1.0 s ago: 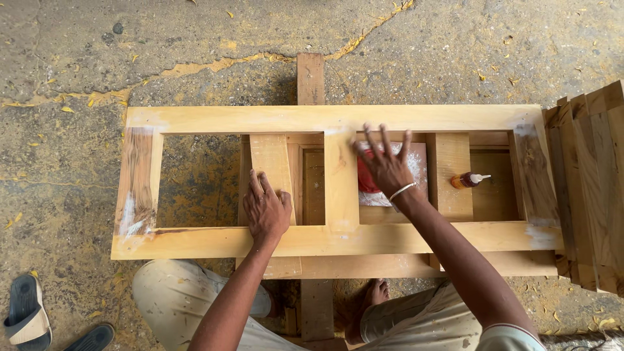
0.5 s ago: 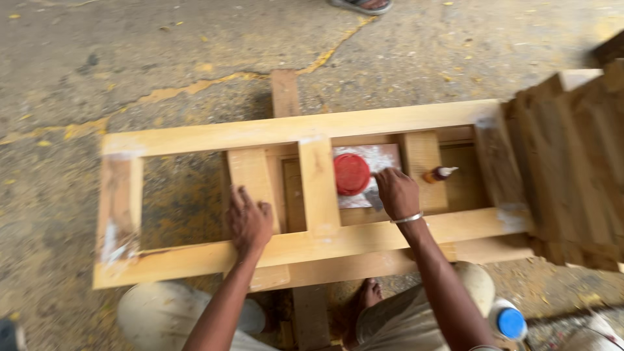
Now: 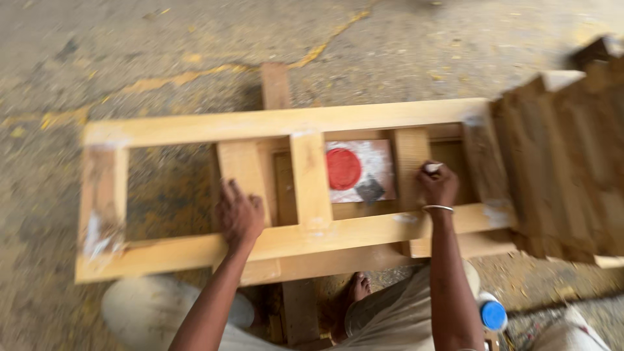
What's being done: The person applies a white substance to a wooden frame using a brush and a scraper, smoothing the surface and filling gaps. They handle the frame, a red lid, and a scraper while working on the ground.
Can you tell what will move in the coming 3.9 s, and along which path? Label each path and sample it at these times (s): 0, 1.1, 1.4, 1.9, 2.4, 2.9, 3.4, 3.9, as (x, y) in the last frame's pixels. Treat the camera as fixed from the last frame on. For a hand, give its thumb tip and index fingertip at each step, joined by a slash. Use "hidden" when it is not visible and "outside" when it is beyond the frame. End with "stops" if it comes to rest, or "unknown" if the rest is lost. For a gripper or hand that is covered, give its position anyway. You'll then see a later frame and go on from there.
small amber glue bottle with white nozzle: (431, 172) (338, 181) (337, 180) (338, 181) (336, 182) (339, 172) (427, 180) (432, 178)
right hand: (419, 170)/(428, 162) (335, 188)/(347, 180) (333, 187)/(345, 178) (333, 187)/(347, 180) (331, 187)/(346, 180) (338, 178)/(349, 168) (415, 180)/(425, 172) (417, 177)/(424, 174)

